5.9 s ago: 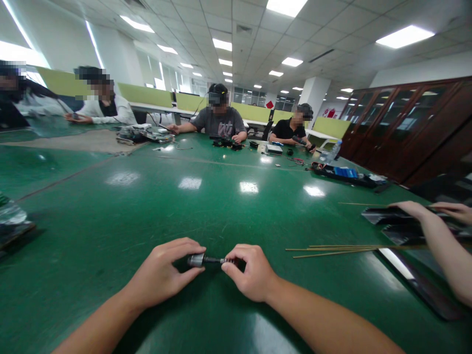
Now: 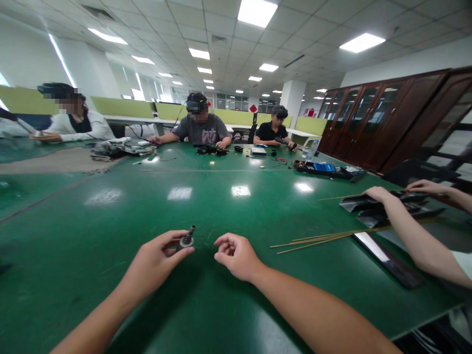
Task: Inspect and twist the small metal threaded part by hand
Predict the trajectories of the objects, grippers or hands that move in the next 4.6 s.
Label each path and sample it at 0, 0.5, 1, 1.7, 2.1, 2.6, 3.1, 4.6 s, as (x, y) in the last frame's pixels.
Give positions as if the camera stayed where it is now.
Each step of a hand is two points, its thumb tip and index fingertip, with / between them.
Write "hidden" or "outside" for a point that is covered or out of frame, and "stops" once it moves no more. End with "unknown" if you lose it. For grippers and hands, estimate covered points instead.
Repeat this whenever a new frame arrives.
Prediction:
small metal threaded part with silver collar: (187, 239) (204, 261) (205, 261) (205, 263) (205, 263) (205, 264) (203, 263) (202, 261)
left hand: (189, 249)/(186, 233) (200, 268)/(203, 253) (200, 270)/(206, 255) (200, 272)/(207, 256) (199, 272)/(206, 257) (198, 272)/(205, 256) (198, 271)/(204, 255) (195, 269)/(201, 252)
right hand: (215, 257)/(215, 246) (211, 267)/(210, 250) (210, 268)/(208, 258) (209, 268)/(208, 265) (209, 268)/(208, 265) (209, 268)/(208, 264) (209, 267)/(209, 264) (210, 263)/(211, 262)

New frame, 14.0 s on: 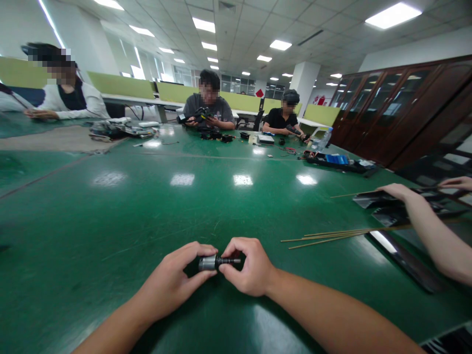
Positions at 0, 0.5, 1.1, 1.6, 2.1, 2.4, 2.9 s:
small metal threaded part with silver collar: (217, 263) (215, 261) (214, 259) (212, 258) (211, 256) stops
left hand: (210, 271)/(215, 254) (209, 270)/(213, 253) (208, 268)/(211, 252) (206, 267)/(210, 250) (204, 265)/(208, 249) (203, 265)/(207, 247) (202, 264)/(205, 246)
right hand: (224, 268)/(226, 263) (223, 266)/(226, 261) (222, 264)/(226, 260) (222, 262)/(227, 259) (224, 259)/(229, 257) stops

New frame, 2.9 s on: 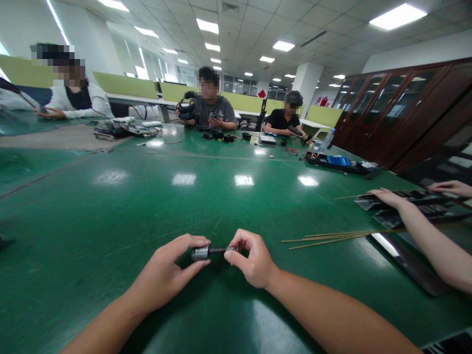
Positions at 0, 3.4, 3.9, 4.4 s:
right hand: (226, 253)/(232, 253) (223, 286)/(209, 279) (222, 288)/(209, 279) (229, 257)/(224, 248)

